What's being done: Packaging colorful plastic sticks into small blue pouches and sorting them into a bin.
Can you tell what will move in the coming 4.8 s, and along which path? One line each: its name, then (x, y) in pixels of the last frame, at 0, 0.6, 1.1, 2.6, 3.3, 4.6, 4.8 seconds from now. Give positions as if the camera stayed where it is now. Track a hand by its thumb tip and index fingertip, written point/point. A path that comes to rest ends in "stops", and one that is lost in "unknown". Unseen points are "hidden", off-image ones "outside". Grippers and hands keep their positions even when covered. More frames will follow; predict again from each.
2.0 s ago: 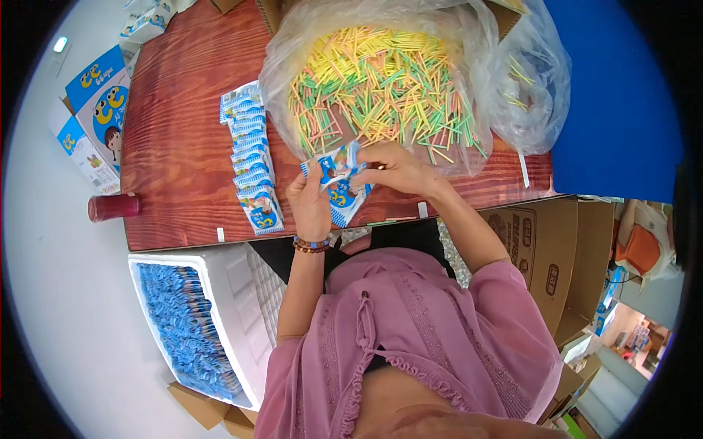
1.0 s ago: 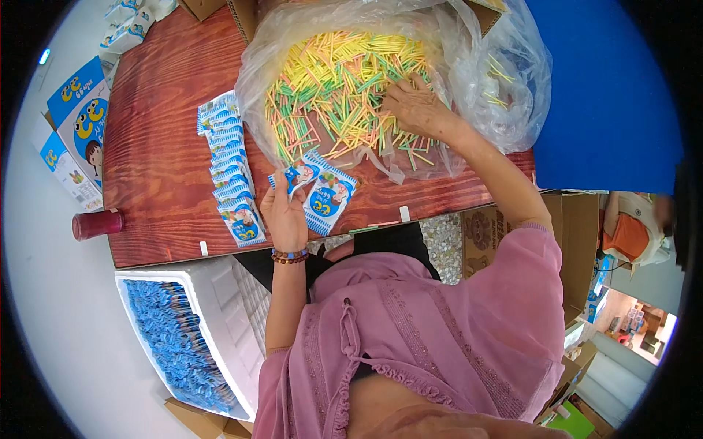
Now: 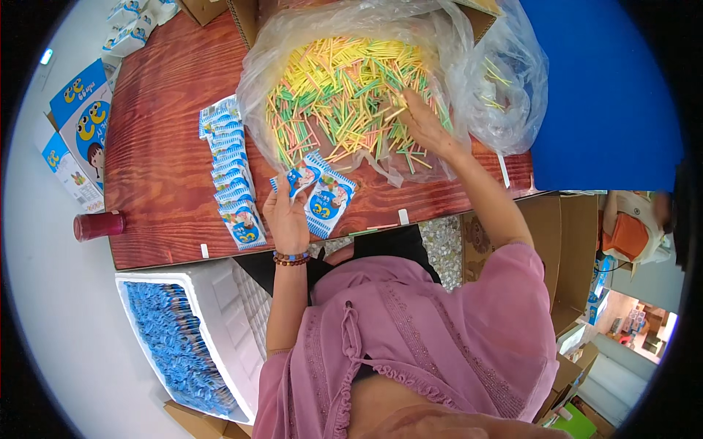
small blue cartoon pouch: (298, 177) (300, 178) (317, 163) (318, 151) (317, 153) (317, 145) (323, 152)
a few colorful plastic sticks: hidden hidden hidden hidden (394, 104) (355, 141) hidden
left hand: (281, 180)/(290, 175) (284, 179)/(294, 175) (296, 168)/(308, 166) (297, 157)/(310, 152) (299, 159)/(307, 155) (289, 160)/(297, 146) (285, 163)/(273, 147)
right hand: (402, 112)/(395, 101) (377, 115)/(374, 111) (405, 90)/(386, 87) (397, 106)/(399, 100) (390, 110)/(390, 112) (332, 147)/(334, 145) (347, 146)/(344, 143)

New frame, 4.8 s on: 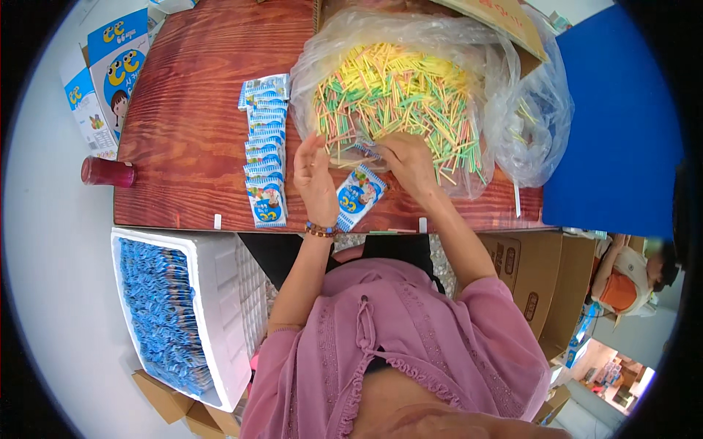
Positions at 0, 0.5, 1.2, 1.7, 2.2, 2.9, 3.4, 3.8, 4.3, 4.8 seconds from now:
small blue cartoon pouch: (360, 149) (322, 179) (268, 205) (267, 185) (265, 192) stops
small blue cartoon pouch: (357, 196) (357, 196) (357, 196) (352, 193) (344, 188) (339, 186) (339, 183) (326, 186) stops
left hand: (323, 151)/(313, 133) (319, 180)/(319, 179) (276, 217)/(250, 201) (274, 196)/(250, 178) (315, 197)/(294, 181) (330, 181)/(336, 178) (324, 173)/(336, 174) (323, 174)/(337, 177) (320, 175)/(331, 177) (319, 176)/(329, 177)
right hand: (385, 148)/(382, 145) (338, 172)/(337, 169) (323, 180)/(328, 171) (369, 176)/(373, 167) (365, 168)/(363, 173) (358, 176)/(358, 179) (360, 199)/(351, 183) (447, 131)/(448, 128) (447, 147)/(432, 137) (443, 142)/(436, 135)

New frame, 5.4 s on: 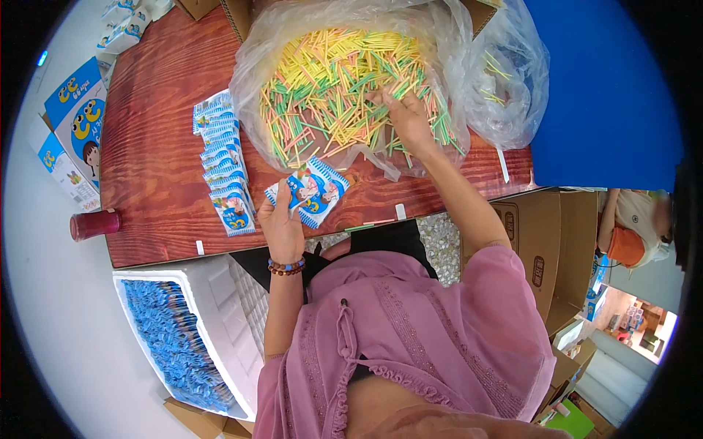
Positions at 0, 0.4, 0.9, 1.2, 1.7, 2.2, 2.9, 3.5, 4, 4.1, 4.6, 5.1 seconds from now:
small blue cartoon pouch: (292, 188) (293, 186) (316, 156) (312, 156) (311, 155) (310, 155) (284, 163) (276, 171) (280, 179) (279, 180) (233, 214) (235, 222)
small blue cartoon pouch: (321, 194) (321, 194) (321, 194) (321, 194) (321, 194) (321, 194) (321, 194) (321, 194) (321, 194) (321, 194) (321, 194) (310, 204)
bunch of colorful plastic sticks: (395, 93) (381, 106) (381, 106) (357, 120) (344, 125) (343, 123) hidden hidden hidden hidden hidden hidden
left hand: (281, 186)/(292, 182) (282, 183)/(293, 180) (297, 159)/(310, 156) (292, 159)/(304, 152) (291, 156)/(303, 149) (291, 157)/(300, 149) (267, 165)/(280, 155) (268, 168)/(279, 158) (250, 192)/(241, 176) (234, 209)/(220, 195) (252, 231)/(236, 225) (310, 201)/(296, 196)
right hand: (385, 96)/(379, 96) (372, 112)/(372, 109) (385, 99)/(372, 90) (364, 113)/(355, 104) (337, 133)/(327, 120) (346, 118)/(322, 99) (327, 151)/(324, 145) (296, 152)/(288, 146) (299, 168)/(296, 159) (298, 170)/(293, 162) (240, 197)/(243, 188) (333, 180)/(319, 163)

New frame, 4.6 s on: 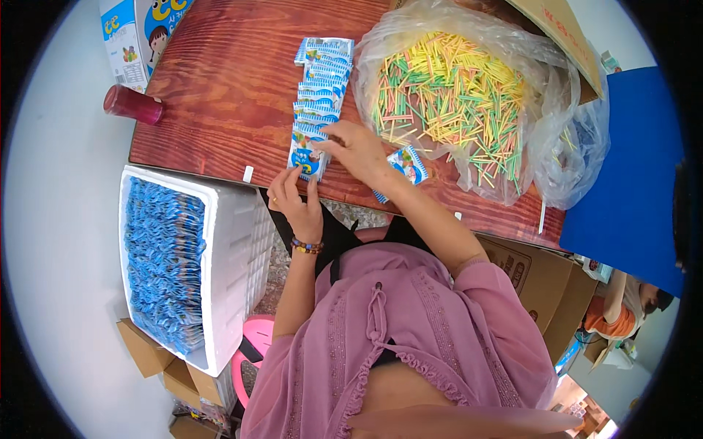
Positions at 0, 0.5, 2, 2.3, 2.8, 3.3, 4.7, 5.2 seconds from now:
small blue cartoon pouch: (402, 172) (391, 179) (386, 155) (384, 154) (380, 155) (398, 155) (378, 155) (376, 155)
left hand: (311, 180)/(299, 168) (380, 177)/(370, 167) (382, 154)/(383, 147) (378, 151)/(383, 148) (369, 142)/(379, 145) (384, 141)/(399, 148) (368, 147)/(378, 152) (366, 144)/(379, 151)
right hand: (322, 142)/(325, 136) (409, 167)/(405, 146) (413, 150)/(409, 149) (410, 150)/(406, 151) (435, 156)/(432, 147) (428, 175)/(421, 167) (499, 125)/(495, 117) (489, 130)/(493, 121)

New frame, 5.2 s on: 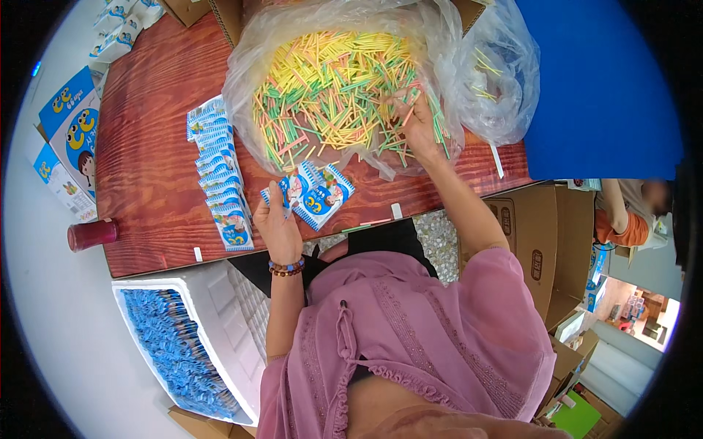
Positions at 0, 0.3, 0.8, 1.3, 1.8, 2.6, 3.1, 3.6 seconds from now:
small blue cartoon pouch: (291, 188) (296, 184) (302, 171) (305, 154) (301, 154) (281, 153) (270, 151) (257, 165)
bunch of colorful plastic sticks: (408, 101) (404, 112) (402, 100) (351, 121) (345, 127) (304, 123) hidden hidden
left hand: (270, 187)/(286, 187) (277, 183)/(293, 182) (283, 170)/(300, 168) (283, 157)/(300, 156) (283, 157)/(297, 151) (268, 154)/(272, 139) (254, 157)/(262, 144) (250, 166)/(257, 152)
right hand: (394, 105)/(393, 93) (387, 122)/(386, 116) (399, 94)/(387, 87) (353, 114)/(340, 107) (347, 120)/(335, 111) (331, 90)/(299, 86) (291, 128)/(292, 122) (278, 139)/(277, 130)

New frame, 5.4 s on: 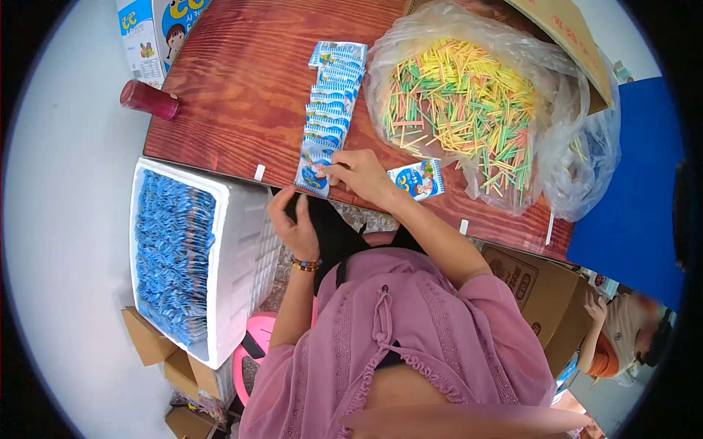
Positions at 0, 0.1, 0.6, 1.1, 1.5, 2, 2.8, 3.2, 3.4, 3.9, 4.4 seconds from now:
small blue cartoon pouch: (415, 180) (415, 180) (411, 184) (409, 171) (396, 151) (390, 159) (390, 153) (391, 154) stops
bunch of colorful plastic sticks: hidden hidden hidden hidden hidden hidden hidden hidden hidden (507, 133) (490, 138)
left hand: (300, 196)/(290, 186) (320, 195)/(307, 185) (395, 180)/(388, 166) (397, 163)/(392, 157) (386, 151)/(388, 146) (375, 150)/(382, 148) (366, 144)/(378, 148) (369, 146)/(381, 149) stops
right hand: (326, 169)/(326, 173) (328, 168)/(330, 171) (430, 172)/(432, 161) (431, 158)/(430, 155) (414, 153)/(413, 155) (420, 157)/(419, 161) (500, 148)/(497, 135) (501, 151)/(489, 136) (497, 151)/(492, 144) (499, 134)/(499, 127) (484, 138)/(482, 134)

